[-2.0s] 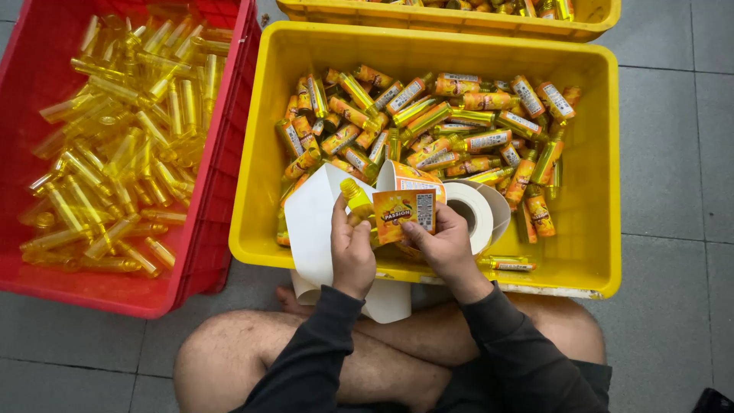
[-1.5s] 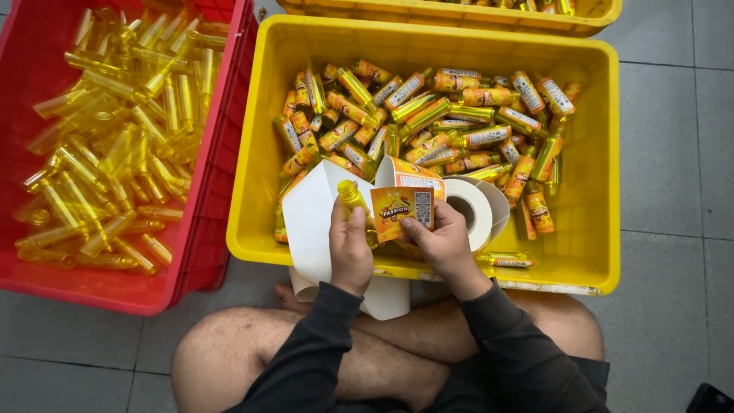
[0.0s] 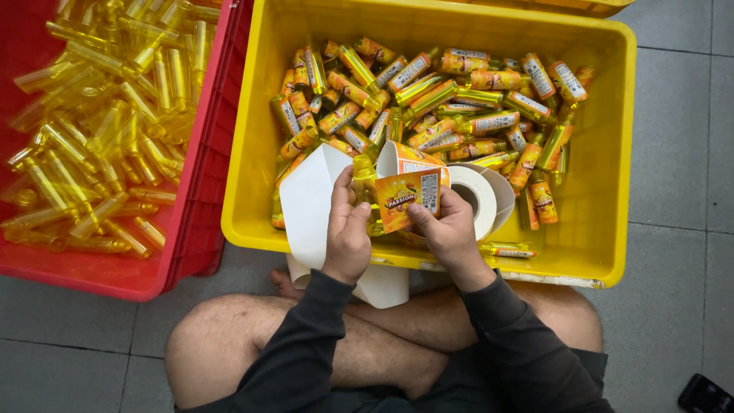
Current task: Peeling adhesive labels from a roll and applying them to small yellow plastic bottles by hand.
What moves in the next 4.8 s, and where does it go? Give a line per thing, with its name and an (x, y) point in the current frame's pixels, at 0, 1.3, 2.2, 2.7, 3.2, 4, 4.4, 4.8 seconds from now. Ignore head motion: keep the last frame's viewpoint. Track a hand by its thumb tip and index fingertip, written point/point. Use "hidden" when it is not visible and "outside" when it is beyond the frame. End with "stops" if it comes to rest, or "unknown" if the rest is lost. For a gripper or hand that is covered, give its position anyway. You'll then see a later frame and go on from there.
orange adhesive label: (408, 198) (402, 200) (402, 194) (401, 194) (401, 196) (392, 204) (388, 197) (386, 197)
left hand: (363, 207)/(351, 166) (366, 212)/(360, 170) (403, 231)/(372, 171) (402, 231)/(373, 176) (408, 239)/(376, 177) (367, 183)/(379, 186) (385, 191)/(379, 186) (387, 196)/(375, 184)
right hand: (413, 206)/(413, 198) (407, 206)/(408, 202) (407, 204)/(411, 195) (411, 200)/(410, 195) (422, 189)/(416, 197) (407, 199)/(405, 209) stops

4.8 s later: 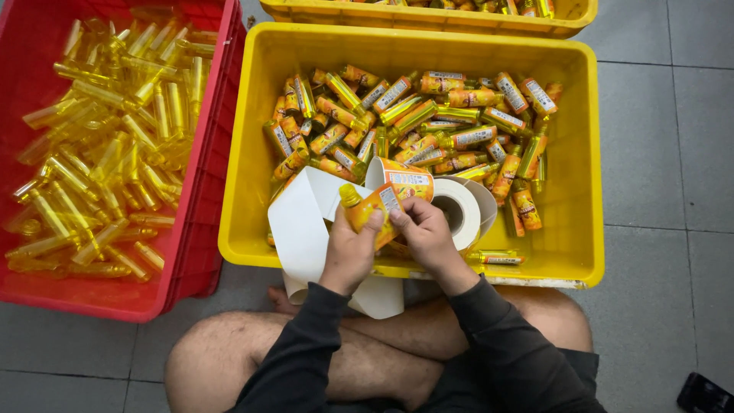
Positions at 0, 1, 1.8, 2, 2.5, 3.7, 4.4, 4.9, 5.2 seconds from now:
left hand: (377, 213)/(366, 203) (382, 213)/(367, 205) (389, 227)/(369, 196) (373, 208)/(365, 199) (372, 208)/(365, 201) (342, 194)/(365, 200) (384, 230)/(374, 207) (383, 228)/(376, 205) (379, 206)/(378, 209)

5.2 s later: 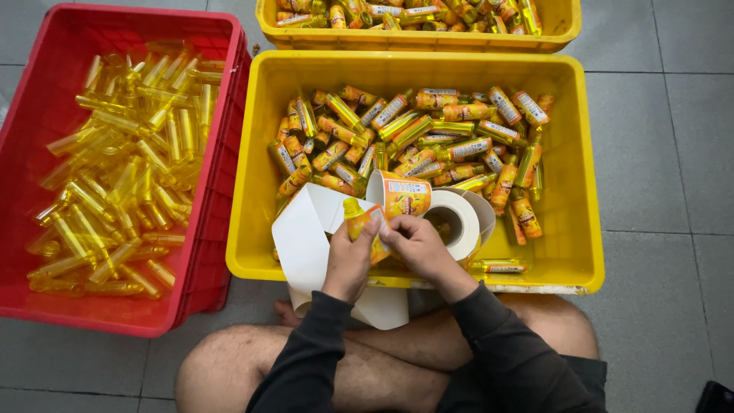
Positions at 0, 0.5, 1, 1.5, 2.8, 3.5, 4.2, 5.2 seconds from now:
small yellow plastic bottle: (360, 226) (362, 222) (362, 223) (364, 221) (358, 223) (363, 219) (354, 219) (389, 239)
orange adhesive label: (368, 229) (370, 223) (369, 224) (369, 223) (364, 227) (366, 226) (355, 225) (389, 244)
left hand: (375, 219)/(375, 222) (377, 227)/(366, 216) (377, 235)/(371, 219) (376, 232)/(360, 211) (371, 231)/(355, 210) (379, 251)/(358, 207) (375, 239)/(361, 218) (407, 273)/(405, 245)

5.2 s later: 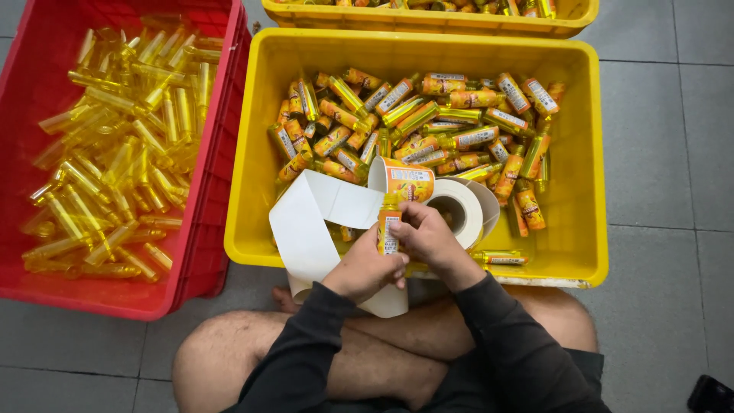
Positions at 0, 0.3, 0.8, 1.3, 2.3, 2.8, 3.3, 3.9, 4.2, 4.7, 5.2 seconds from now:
small yellow plastic bottle: (389, 227) (409, 246) (303, 109) (296, 85) stops
orange adhesive label: (389, 233) (408, 253) (301, 109) (293, 88) stops
label roll with white backing strip: (450, 215) (450, 215) (450, 215) (450, 215) (453, 215) (429, 216) (446, 217) stops
orange adhesive label: hidden hidden hidden hidden hidden hidden (394, 333) (391, 241) (386, 224) (386, 223) (379, 231)
left hand: (406, 262)/(405, 234) (418, 279)/(415, 237) (353, 212)/(313, 165) (328, 220)/(277, 191) (304, 235)/(286, 212) (279, 237)/(228, 221) (377, 343)/(384, 331) (385, 261)/(387, 253) (386, 265)/(396, 255) (368, 248)/(361, 213) (370, 260)/(367, 199)
right hand: (391, 225)/(388, 219) (429, 189)/(415, 204) unknown

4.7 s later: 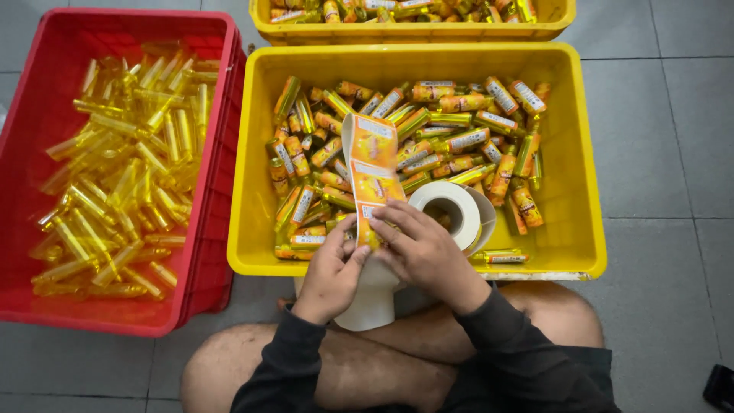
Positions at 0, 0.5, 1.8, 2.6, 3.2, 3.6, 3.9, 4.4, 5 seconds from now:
orange adhesive label: (378, 226) (372, 234) (466, 186) (120, 249) (165, 238) (401, 218) (426, 224) (417, 220) (418, 224)
small yellow plastic bottle: (163, 274) (163, 274) (163, 274) hidden hidden (240, 203) (365, 209) (365, 214) (374, 219)
left hand: (363, 252)/(355, 218) (365, 264)/(359, 203) (345, 248)/(301, 202) (102, 289)/(66, 270) (200, 267)/(196, 253) (236, 245)/(216, 209) (377, 226)/(357, 204) (374, 219)/(352, 196) (367, 221)/(358, 199)
right hand: (370, 250)/(370, 219) (374, 254)/(367, 229) (498, 181)/(465, 181) (131, 235)/(144, 243) (175, 233)/(187, 240) (405, 225)/(411, 218) (423, 232)/(431, 216) (423, 218)/(418, 208) (424, 218)/(419, 213)

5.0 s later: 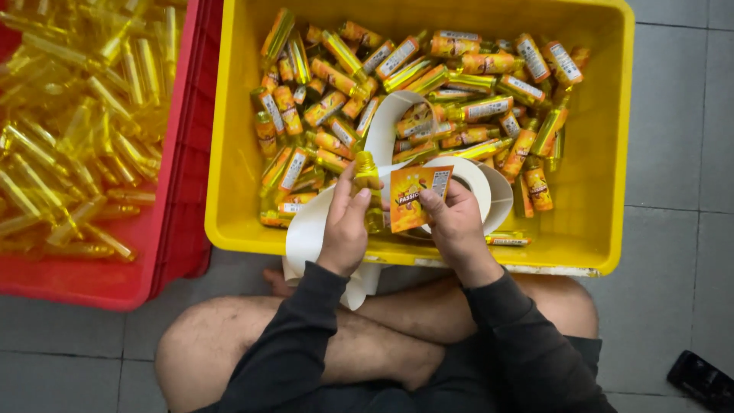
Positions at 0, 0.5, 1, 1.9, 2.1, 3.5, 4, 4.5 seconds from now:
orange adhesive label: (419, 197) (402, 206) (399, 206) (399, 205) (401, 199) (397, 199) stops
left hand: (361, 191)/(352, 162) (354, 194)/(353, 163) (353, 196)/(354, 166) (358, 200)/(360, 167) (401, 222)/(376, 165) (400, 217)/(368, 171) (401, 223)/(374, 173) (398, 219)/(369, 169)
right hand: (426, 192)/(420, 185) (406, 208)/(406, 197) (403, 206)/(404, 199) (401, 204)/(401, 199) (401, 201)/(401, 199) (403, 190)/(400, 196) (407, 191)/(404, 197) (407, 189)/(405, 200)

